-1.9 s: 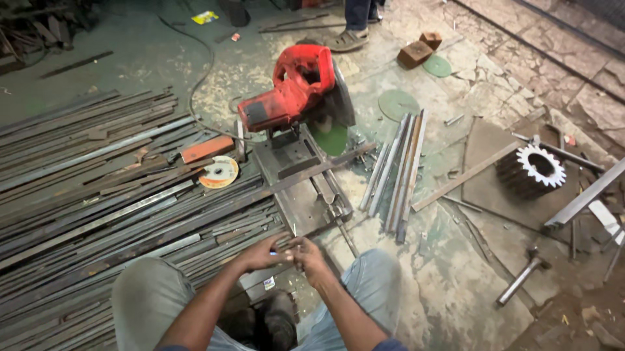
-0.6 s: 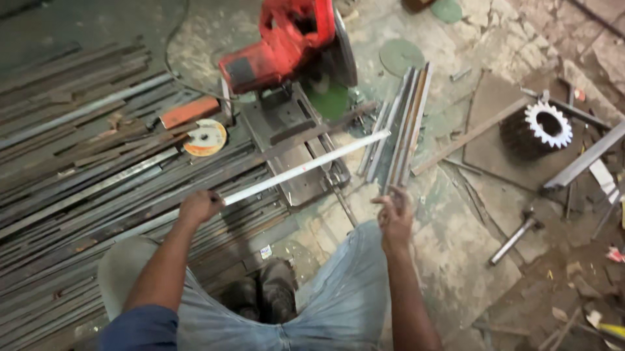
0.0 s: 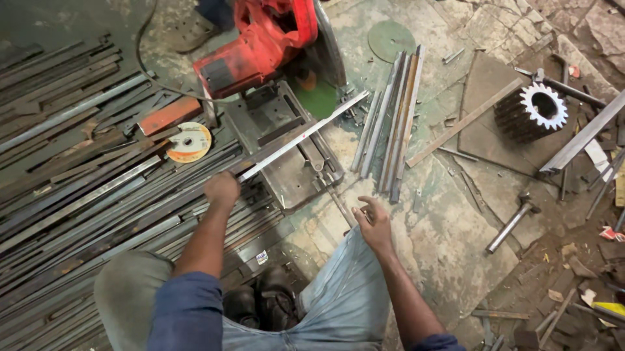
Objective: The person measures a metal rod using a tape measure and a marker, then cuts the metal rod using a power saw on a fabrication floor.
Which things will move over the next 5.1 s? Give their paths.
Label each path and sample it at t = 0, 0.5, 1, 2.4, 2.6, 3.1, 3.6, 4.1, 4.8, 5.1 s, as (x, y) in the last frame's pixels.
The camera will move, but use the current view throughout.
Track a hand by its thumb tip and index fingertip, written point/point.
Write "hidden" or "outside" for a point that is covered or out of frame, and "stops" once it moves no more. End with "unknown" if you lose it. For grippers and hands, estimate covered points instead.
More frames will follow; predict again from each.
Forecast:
blue tape measure: (237, 179) (243, 175) (232, 176) (221, 184) (219, 182) (216, 180) stops
small white chalk marker: hidden hidden hidden hidden hidden hidden (279, 193) (240, 176) stops
left hand: (232, 178)/(229, 179) (236, 171)/(235, 173) (234, 177)/(222, 177) (217, 184)/(213, 183) (217, 182)/(214, 183) (212, 182)/(209, 183) (211, 185)/(205, 184) (209, 184)/(208, 185) stops
right hand: (355, 210)/(360, 199) (354, 208)/(360, 198) (358, 207)/(363, 196) (367, 204)/(370, 194) (367, 204)/(369, 194) (366, 202)/(369, 194) (281, 198)/(279, 188) (246, 178)/(244, 176) (241, 179)/(240, 175) (241, 180)/(241, 177)

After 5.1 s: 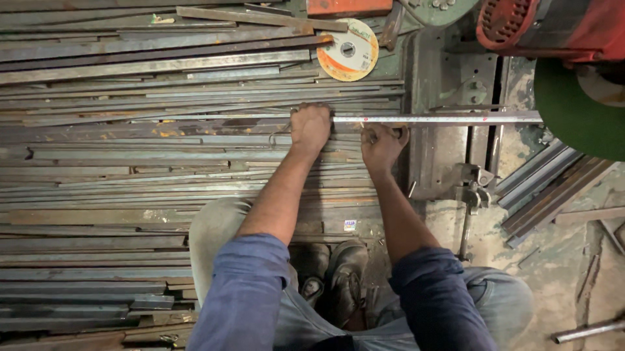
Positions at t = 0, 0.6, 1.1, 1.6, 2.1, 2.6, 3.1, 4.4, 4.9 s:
blue tape measure: (332, 119) (331, 120) (331, 118) (328, 113) (324, 127) (292, 144) (312, 157) (347, 155) (350, 151)
small white chalk marker: (362, 126) (360, 127) (401, 140) (441, 153) hidden hidden hidden (409, 158) (409, 158)
red power chop saw: (564, 41) (564, 41) (564, 41) (564, 41) (564, 41) (564, 41) (564, 41) (557, 26) (501, 41)
left hand: (323, 116)/(322, 117) (326, 120)/(323, 118) (326, 120)/(324, 118) (332, 117)/(323, 110) (338, 138)/(332, 132) (312, 166)/(304, 148) (334, 182)/(328, 164) (350, 175)/(338, 150) (353, 160)/(343, 141)
right hand: (364, 133)/(366, 129) (362, 133)/(364, 129) (380, 149)/(380, 147) (433, 170)/(441, 151) (487, 174)/(470, 159) (501, 197)/(488, 189) (440, 189)/(422, 183) outside (603, 66)/outside

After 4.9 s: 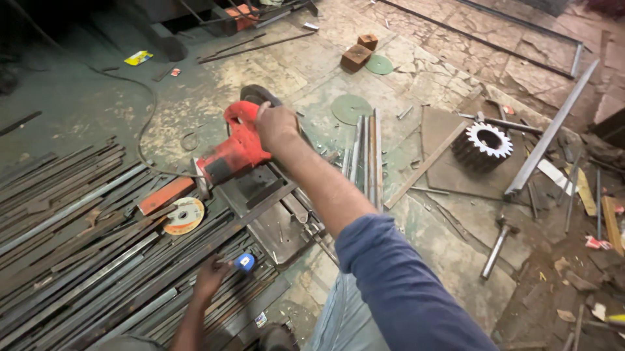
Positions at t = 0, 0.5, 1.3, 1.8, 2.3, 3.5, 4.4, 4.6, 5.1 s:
long dark metal rod: (239, 223) (239, 223) (221, 235) (224, 233) (227, 232) (222, 232) stops
red power chop saw: (247, 146) (253, 147) (255, 137) (258, 136) (258, 138) (259, 141) (267, 150) stops
left hand: (233, 260)/(223, 254) (196, 242)/(186, 239) (159, 282)/(149, 278) (174, 261)/(171, 263) (202, 247)/(201, 248) (201, 250)/(200, 251) (202, 244)/(201, 242) (203, 244)/(201, 244) (200, 239)/(199, 242)
right hand: (266, 131)/(270, 108) (264, 140)/(276, 116) (269, 137)/(278, 118) (269, 141)/(277, 120) (272, 139)/(274, 117) (274, 140)/(272, 118) (284, 169)/(283, 139) (287, 174)/(284, 143) (290, 173)/(286, 143)

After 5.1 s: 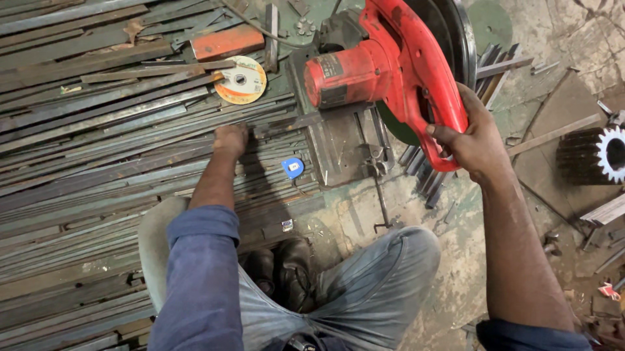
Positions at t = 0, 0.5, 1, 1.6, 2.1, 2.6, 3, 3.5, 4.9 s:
red power chop saw: (393, 71) (394, 73) (394, 75) (395, 75) (397, 72) (391, 83) (389, 88) (392, 89) (371, 66)
left hand: (245, 129)/(241, 129) (246, 125)/(241, 129) (245, 130)/(244, 125) (246, 130)/(243, 129) (248, 132)/(247, 131) (260, 160)/(253, 150) (267, 182)/(256, 169) (276, 184)/(274, 174) (247, 125)/(237, 115)
right hand: (428, 132)/(441, 84) (427, 139)/(443, 94) (425, 142)/(440, 96) (428, 145)/(445, 96) (430, 141)/(447, 92) (419, 140)/(434, 94) (408, 137)/(429, 92) (408, 130)/(413, 103) (398, 124)/(401, 104)

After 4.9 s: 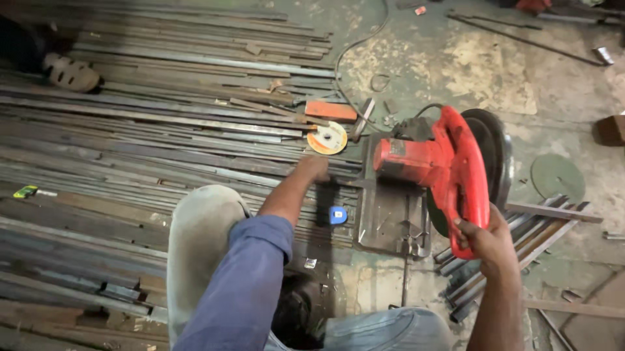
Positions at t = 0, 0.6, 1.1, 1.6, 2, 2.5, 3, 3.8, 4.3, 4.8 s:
long dark metal rod: (337, 179) (317, 175) (317, 169) (335, 172) (351, 172) (365, 166) stops
red power chop saw: (447, 166) (438, 163) (436, 158) (450, 164) (452, 170) (454, 173) (465, 165) (465, 150) (474, 150) (460, 156)
left hand: (325, 180)/(321, 170) (308, 192)/(303, 171) (307, 189)/(308, 166) (313, 197)/(313, 174) (310, 191)/(316, 172) (357, 195)/(344, 191) (415, 300)/(410, 300) (422, 295)/(410, 290) (428, 309)/(410, 296) (389, 291)/(388, 290)
right hand: (456, 220)/(464, 206) (456, 220)/(464, 207) (454, 215)/(461, 199) (465, 215)/(473, 198) (460, 226)/(472, 206) (460, 230)/(475, 212) (476, 220)/(488, 201) (489, 183)/(495, 171) (493, 181)/(500, 171) (469, 198)/(479, 182)

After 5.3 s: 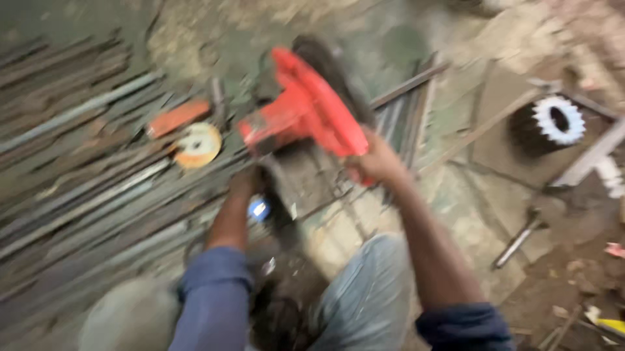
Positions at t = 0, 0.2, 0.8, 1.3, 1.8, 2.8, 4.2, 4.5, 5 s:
long dark metal rod: (225, 191) (230, 179) (225, 188) (219, 195) (215, 181) (212, 173) (223, 187) (223, 194) (226, 190)
red power chop saw: (303, 109) (296, 118) (297, 122) (296, 119) (296, 113) (303, 114) (299, 122) (299, 127) (301, 129)
left hand: (265, 182)/(261, 176) (263, 173)/(240, 150) (266, 178)/(249, 175) (262, 171)/(254, 169) (266, 169)/(259, 169) (273, 164)/(261, 163) (226, 189)/(225, 187) (217, 192)/(218, 195) (226, 191)/(220, 189)
right hand: (345, 159)/(343, 136) (336, 159)/(350, 139) (343, 160)/(346, 155) (335, 148)/(347, 129) (335, 145)/(347, 132) (342, 160)/(343, 151) (337, 159)/(338, 118) (338, 161)/(341, 118) (341, 165)/(346, 126)

